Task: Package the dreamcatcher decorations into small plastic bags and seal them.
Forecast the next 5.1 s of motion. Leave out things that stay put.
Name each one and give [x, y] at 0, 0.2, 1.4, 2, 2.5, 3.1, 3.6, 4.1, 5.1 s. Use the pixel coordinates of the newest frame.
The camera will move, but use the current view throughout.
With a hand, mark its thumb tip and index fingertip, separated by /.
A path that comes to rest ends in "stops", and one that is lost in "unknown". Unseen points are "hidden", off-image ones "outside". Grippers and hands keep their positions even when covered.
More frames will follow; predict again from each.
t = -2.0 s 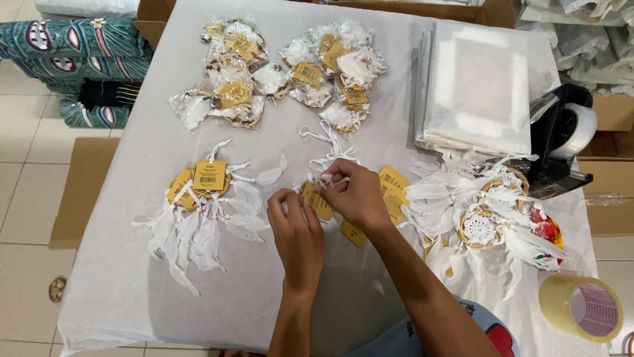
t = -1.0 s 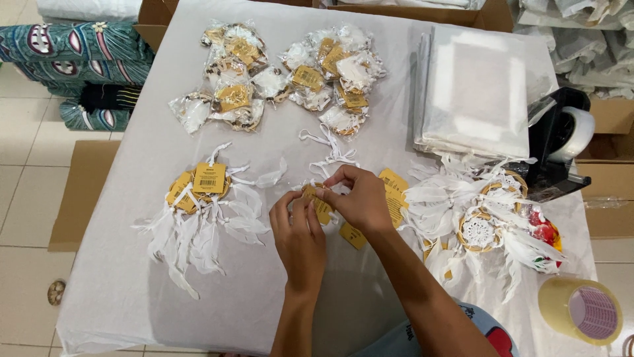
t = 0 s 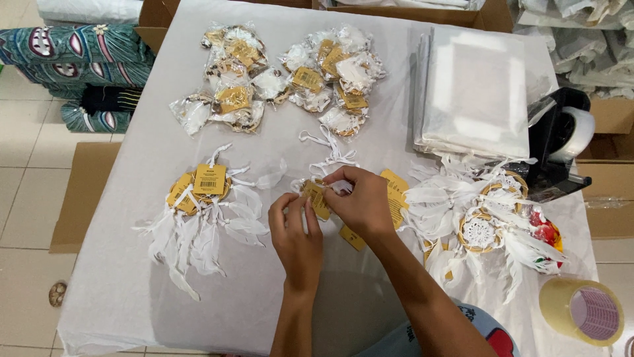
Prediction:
white feather dreamcatcher with yellow tag: [315, 198] [314, 198] [320, 204] [323, 189] [314, 186] [304, 190] [292, 198] [291, 193] [282, 188]
small clear plastic bag: [300, 186] [290, 177] [297, 174] [295, 171] [290, 169] [286, 172] [277, 181] [279, 182] [282, 185]
left hand: [307, 203]/[307, 202] [307, 204]/[306, 199] [304, 195]/[302, 192] [311, 197]/[307, 192] [309, 196]/[308, 194] [268, 193]/[264, 183] [276, 183]/[293, 174] [289, 183]/[299, 175] [289, 180]/[300, 174]
right hand: [323, 193]/[326, 184] [322, 193]/[324, 184] [330, 192]/[331, 185] [336, 183]/[338, 171] [327, 183]/[332, 163] [318, 187]/[317, 173] [304, 191]/[314, 189] [312, 188]/[315, 181] [322, 195]/[313, 184]

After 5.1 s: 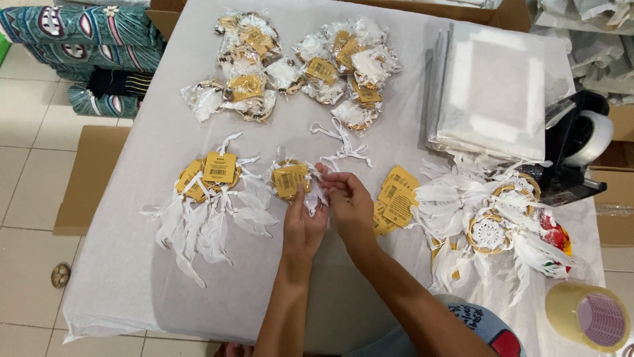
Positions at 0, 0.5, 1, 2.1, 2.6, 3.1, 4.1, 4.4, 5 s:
white feather dreamcatcher with yellow tag: [292, 181] [292, 183] [295, 181] [324, 192] [314, 194] [314, 200] [320, 204] [319, 206] [339, 229]
small clear plastic bag: [292, 178] [293, 180] [296, 179] [322, 191] [316, 191] [316, 197] [322, 201] [321, 203] [338, 224]
left hand: [300, 174]/[311, 169] [293, 179]/[317, 170] [303, 182]/[320, 170] [331, 200]/[323, 179] [328, 196]/[318, 180] [326, 200]/[322, 186] [318, 197]/[323, 184] [323, 201]/[326, 185] [328, 211]/[335, 200]
right hand: [332, 191]/[323, 179] [314, 204]/[319, 194] [317, 190]/[318, 182] [347, 182]/[335, 174] [347, 192]/[336, 180] [339, 203]/[329, 192] [334, 202]/[332, 192] [330, 200]/[326, 190] [353, 198]/[340, 203]

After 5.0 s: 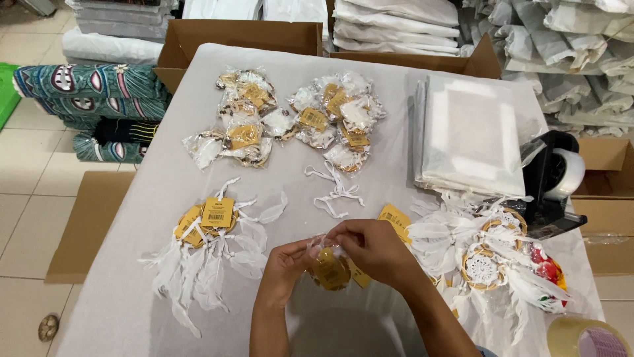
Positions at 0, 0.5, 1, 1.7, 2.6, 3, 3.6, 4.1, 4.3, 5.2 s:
white feather dreamcatcher with yellow tag: [329, 269] [326, 268] [324, 257] [346, 253] [342, 253] [339, 249] [328, 247] [319, 250] [320, 249] [332, 238]
small clear plastic bag: [328, 264] [325, 263] [324, 253] [346, 249] [343, 247] [340, 243] [333, 242] [327, 247] [330, 245] [332, 233]
left hand: [318, 251]/[325, 240] [314, 244]/[326, 243] [314, 231]/[322, 230] [332, 230]/[339, 235] [334, 228]/[339, 231] [328, 220]/[337, 226] [328, 216]/[337, 220] [324, 219]/[333, 225] [323, 214]/[334, 218] [326, 216]/[327, 207]
right hand: [341, 239]/[329, 243] [335, 249]/[329, 243] [331, 233]/[332, 227] [353, 221]/[350, 227] [359, 208]/[353, 214] [348, 218]/[348, 219] [348, 223]/[346, 218] [351, 229]/[349, 235] [351, 218]/[347, 222] [349, 214]/[347, 207]

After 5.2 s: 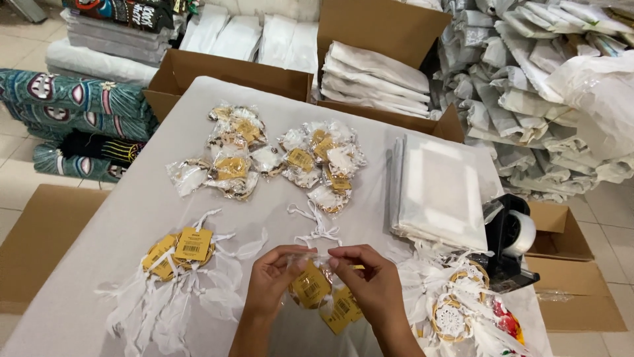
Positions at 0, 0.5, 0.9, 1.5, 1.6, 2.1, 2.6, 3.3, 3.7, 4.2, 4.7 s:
white feather dreamcatcher with yellow tag: [310, 286] [307, 285] [308, 284] [312, 280] [312, 278] [310, 278] [310, 280] [312, 280] [313, 264] [315, 273] [301, 254]
small clear plastic bag: [311, 280] [308, 281] [308, 280] [312, 277] [312, 275] [311, 276] [311, 278] [313, 277] [314, 261] [316, 271] [301, 254]
left hand: [305, 262]/[307, 252] [299, 257]/[298, 253] [296, 258]/[291, 259] [286, 250]/[293, 254] [284, 248]/[295, 252] [296, 259]/[296, 258] [297, 261]/[309, 245] [303, 261]/[318, 257] [295, 246]/[312, 240] [300, 250]/[318, 248] [271, 239]/[307, 233]
right hand: [330, 262]/[329, 254] [327, 272]/[320, 270] [332, 275]/[324, 284] [341, 268]/[330, 275] [341, 268]/[329, 274] [342, 268]/[335, 275] [324, 269]/[341, 275] [328, 267]/[348, 270] [341, 251]/[342, 242] [329, 263]/[333, 255] [335, 271]/[320, 264]

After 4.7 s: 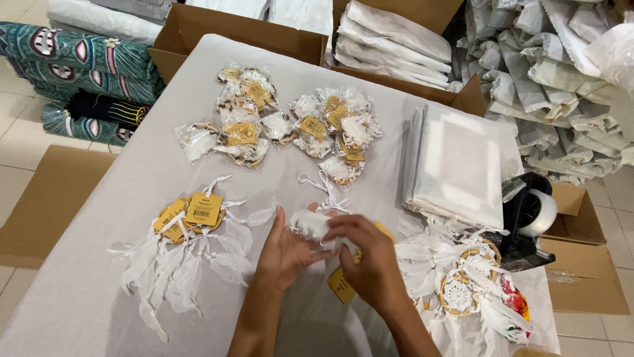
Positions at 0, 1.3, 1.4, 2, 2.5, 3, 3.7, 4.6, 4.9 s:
white feather dreamcatcher with yellow tag: [311, 226] [304, 216] [304, 218] [307, 212] [310, 212] [318, 216] [327, 222] [391, 155] [391, 155]
small clear plastic bag: [311, 226] [304, 216] [304, 218] [307, 212] [310, 212] [318, 216] [327, 222] [391, 155] [391, 155]
left hand: [279, 210]/[317, 205] [292, 205]/[304, 187] [293, 206]/[305, 188] [289, 203]/[301, 184] [295, 206]/[304, 185] [306, 210]/[312, 194] [312, 217]/[312, 205] [372, 157]/[366, 130] [376, 166]/[367, 138]
right hand: [346, 246]/[331, 238] [330, 228]/[331, 230] [326, 231]/[328, 234] [328, 228]/[330, 229] [335, 218]/[332, 217] [331, 219]/[337, 215] [345, 213]/[349, 209] [350, 202]/[346, 188] [369, 204]/[366, 188]

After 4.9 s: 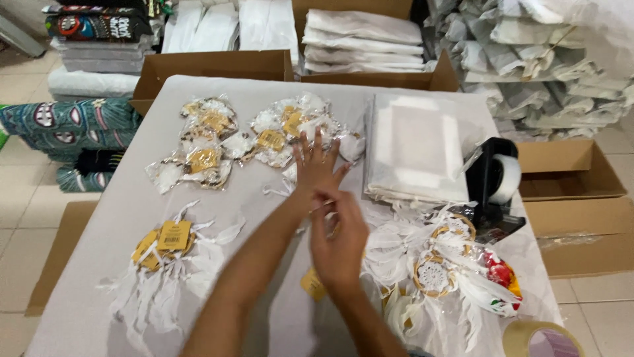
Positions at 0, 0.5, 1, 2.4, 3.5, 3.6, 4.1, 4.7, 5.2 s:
small clear plastic bag: hidden hidden hidden hidden [352, 206] [322, 220] [261, 270] [278, 280] [274, 279]
left hand: [350, 164]/[338, 138] [240, 259]/[243, 255] [218, 260]/[221, 231] [215, 260]/[225, 236] [226, 263]/[230, 235] [229, 256]/[230, 227] [266, 242]/[268, 224] [264, 257]/[266, 256] [258, 252]/[252, 254]
right hand: [320, 205]/[313, 190] [310, 232]/[307, 225] [293, 272]/[293, 242] [509, 217]/[507, 204] [382, 203]/[396, 197] [346, 219]/[365, 202] [273, 260]/[289, 212] [286, 248]/[287, 228] [288, 238]/[292, 225]

